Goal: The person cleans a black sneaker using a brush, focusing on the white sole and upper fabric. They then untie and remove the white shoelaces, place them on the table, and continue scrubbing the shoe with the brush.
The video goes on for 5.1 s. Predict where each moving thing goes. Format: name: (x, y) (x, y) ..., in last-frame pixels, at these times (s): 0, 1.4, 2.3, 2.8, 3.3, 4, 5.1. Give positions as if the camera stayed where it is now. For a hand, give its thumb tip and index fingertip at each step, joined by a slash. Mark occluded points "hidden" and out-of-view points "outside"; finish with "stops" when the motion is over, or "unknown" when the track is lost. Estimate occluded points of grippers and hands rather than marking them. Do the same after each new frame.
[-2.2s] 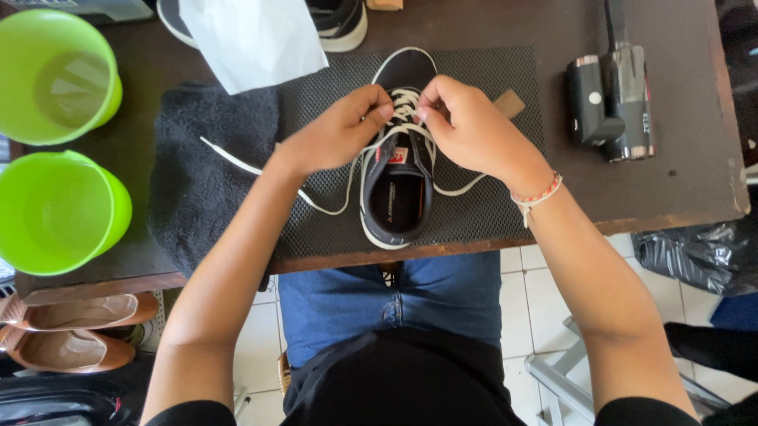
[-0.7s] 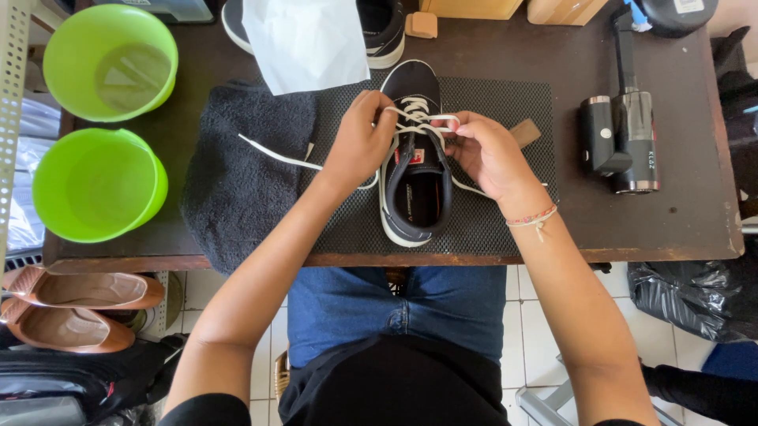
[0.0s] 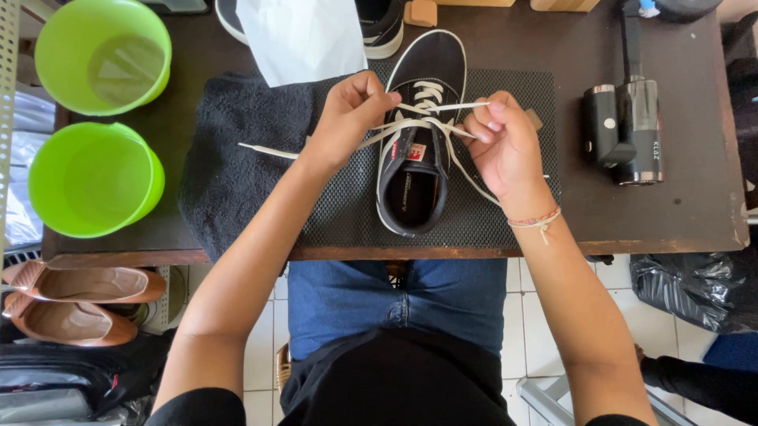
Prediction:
black sneaker with white sole: (419, 136) (414, 138) (414, 138) (420, 140) (403, 223) (407, 221) (402, 231)
white shoelace: (424, 116) (423, 104) (412, 108) (417, 104) (418, 191) (419, 193) (411, 196)
left hand: (397, 94)/(370, 113) (336, 67)/(325, 105) (364, 98)/(305, 113) (321, 136)/(274, 165) (409, 190)/(407, 184) (402, 188)/(398, 189) (406, 193)/(398, 201)
right hand: (489, 103)/(504, 124) (580, 71)/(546, 104) (427, 186)/(424, 143) (451, 161)/(462, 152) (430, 251)/(441, 252) (482, 238)/(459, 181) (421, 204)/(429, 205)

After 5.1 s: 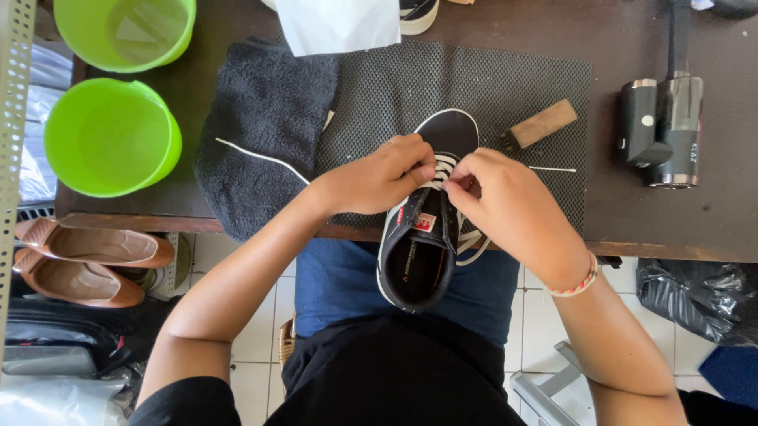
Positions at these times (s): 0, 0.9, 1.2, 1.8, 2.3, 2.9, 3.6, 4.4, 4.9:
black sneaker with white sole: (426, 211) (430, 211) (430, 210) (430, 210) (428, 210) (428, 203) (429, 177) stops
white shoelace: (439, 175) (439, 179) (440, 176) (438, 178) (438, 178) (439, 167) (439, 146) (440, 137) (441, 138)
left hand: (435, 172)/(424, 180) (429, 179)/(437, 155) (428, 167)/(433, 153) (425, 168)/(421, 178) (421, 168)/(416, 171) (404, 156)/(396, 152) (377, 131)/(356, 139) (352, 98)/(309, 120) (322, 95)/(278, 121)
right hand: (449, 184)/(457, 186) (446, 180)/(455, 188) (457, 174)/(453, 166) (457, 179)/(453, 184) (462, 169)/(460, 185) (476, 166)/(484, 161) (520, 152)/(535, 164) (536, 141)/(569, 167) (620, 135)/(634, 177)

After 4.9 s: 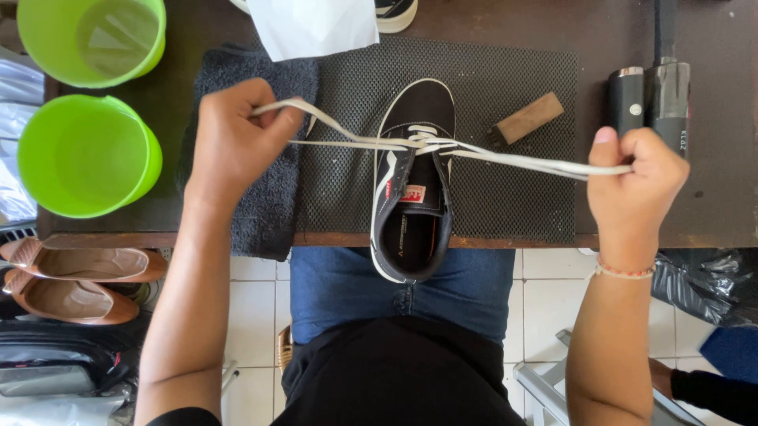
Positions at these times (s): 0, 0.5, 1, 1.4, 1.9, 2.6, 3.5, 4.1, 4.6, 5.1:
black sneaker with white sole: (413, 182) (413, 182) (413, 182) (413, 182) (413, 183) (413, 187) (413, 188) (452, 184) (434, 192) (414, 184)
white shoelace: (424, 142) (421, 138) (420, 136) (417, 137) (418, 142) (341, 136) (423, 151) (316, 138) (314, 144) (420, 143)
left hand: (299, 103)/(253, 134) (253, 112)/(218, 132) (244, 103)/(209, 113) (358, 130)/(349, 133) (408, 139)/(407, 137) (409, 137)/(410, 145) (428, 139)/(422, 139) (453, 138)/(450, 131) (444, 144)/(445, 141) (420, 127)/(417, 139)
right hand: (607, 130)/(623, 172) (609, 151)/(634, 186) (592, 153)/(615, 174) (505, 153)/(507, 150) (423, 139)/(427, 135) (425, 143)/(436, 145) (428, 147)/(450, 155) (444, 133)/(459, 129) (456, 149)/(466, 139) (434, 136)/(451, 142)

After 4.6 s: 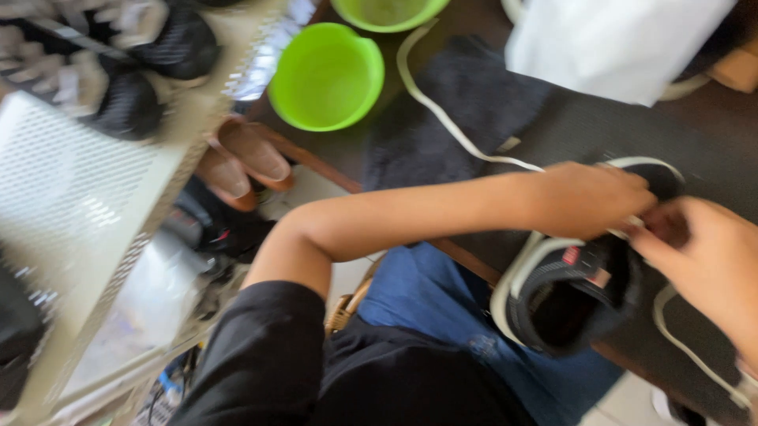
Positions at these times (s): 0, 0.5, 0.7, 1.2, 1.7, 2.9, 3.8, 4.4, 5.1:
black sneaker with white sole: (583, 263) (582, 249) (580, 249) (587, 255) (594, 259) (611, 246) (611, 246) (611, 246) (603, 240)
white shoelace: (486, 156) (612, 213) (620, 214) (626, 219) (621, 219) (631, 207) (643, 201) (642, 196) (621, 185)
left hand: (628, 224)/(630, 222) (622, 198)/(604, 206) (627, 195)/(605, 207) (633, 202)/(623, 203) (605, 198)/(594, 204) (607, 166)/(588, 180) (589, 116)/(537, 119) (569, 111)/(522, 110) (532, 64)/(489, 96)
right hand: (632, 234)/(648, 230) (636, 215)/(651, 230) (645, 215)/(638, 222) (642, 222)/(632, 228) (661, 225)/(668, 247) outside outside outside (604, 277)/(636, 262)

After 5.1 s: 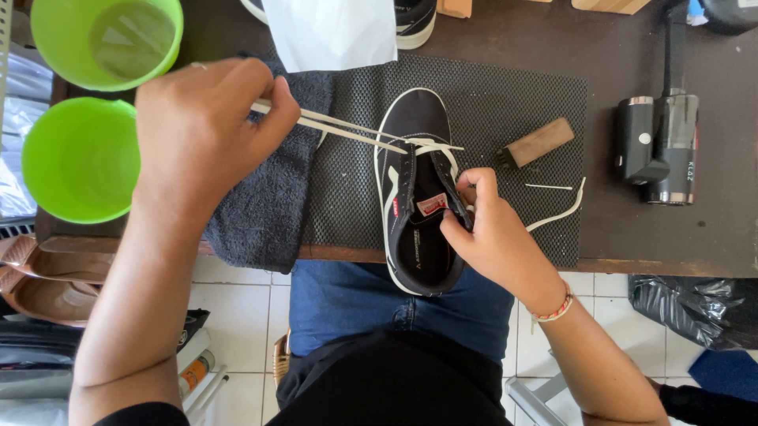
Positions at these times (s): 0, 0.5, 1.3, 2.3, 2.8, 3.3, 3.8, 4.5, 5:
white shoelace: (403, 143) (400, 142) (416, 145) (421, 160) (473, 134) (524, 107) (453, 140) (573, 96) (531, 90)
left hand: (270, 73)/(243, 117) (277, 78)/(275, 76) (340, 202)/(332, 205) (412, 227)/(390, 236) (403, 233)/(393, 238) (403, 231)/(389, 235) (402, 231)/(384, 236) (404, 229)/(385, 237) (411, 230)/(395, 236)
right hand: (446, 219)/(463, 194) (443, 234)/(440, 185) (459, 250)/(453, 223) (423, 142)/(430, 143) unknown

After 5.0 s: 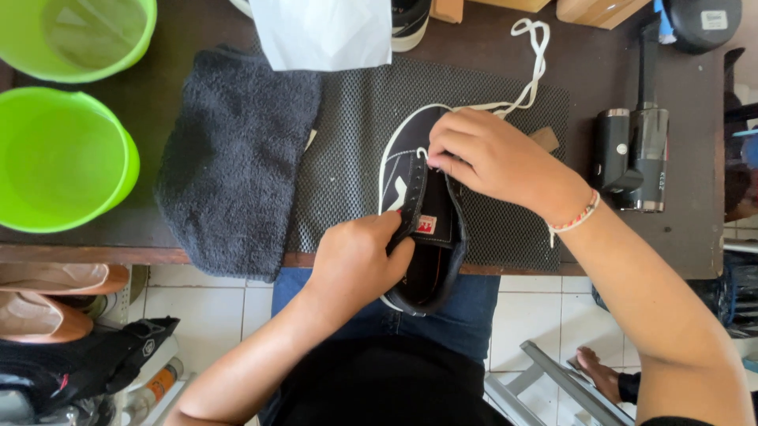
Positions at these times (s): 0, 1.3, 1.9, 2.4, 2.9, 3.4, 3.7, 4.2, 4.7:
black sneaker with white sole: (423, 209) (433, 213) (445, 216) (445, 216) (441, 188) (436, 182) (436, 187) (435, 188) (432, 193)
white shoelace: (519, 97) (527, 69) stops
wooden shoe brush: (544, 140) (544, 140) (531, 159) (478, 141) (482, 128) (507, 79) (528, 81) (468, 133) (478, 82)
left hand: (407, 237)/(390, 244) (415, 270)/(391, 284) (569, 402)/(597, 389) (439, 85)/(445, 84) (444, 87)/(459, 89) (444, 81)/(455, 78) (446, 84)/(456, 87) (447, 83)/(451, 100) (439, 83)/(448, 99)
right hand: (433, 160)/(436, 153) (545, 101)/(555, 46) (535, 164)/(532, 138) (480, 162)/(472, 112) (482, 149)/(468, 111) (510, 96)/(512, 63) (534, 99)/(539, 69) (471, 149)/(460, 112) (477, 111)/(474, 73)

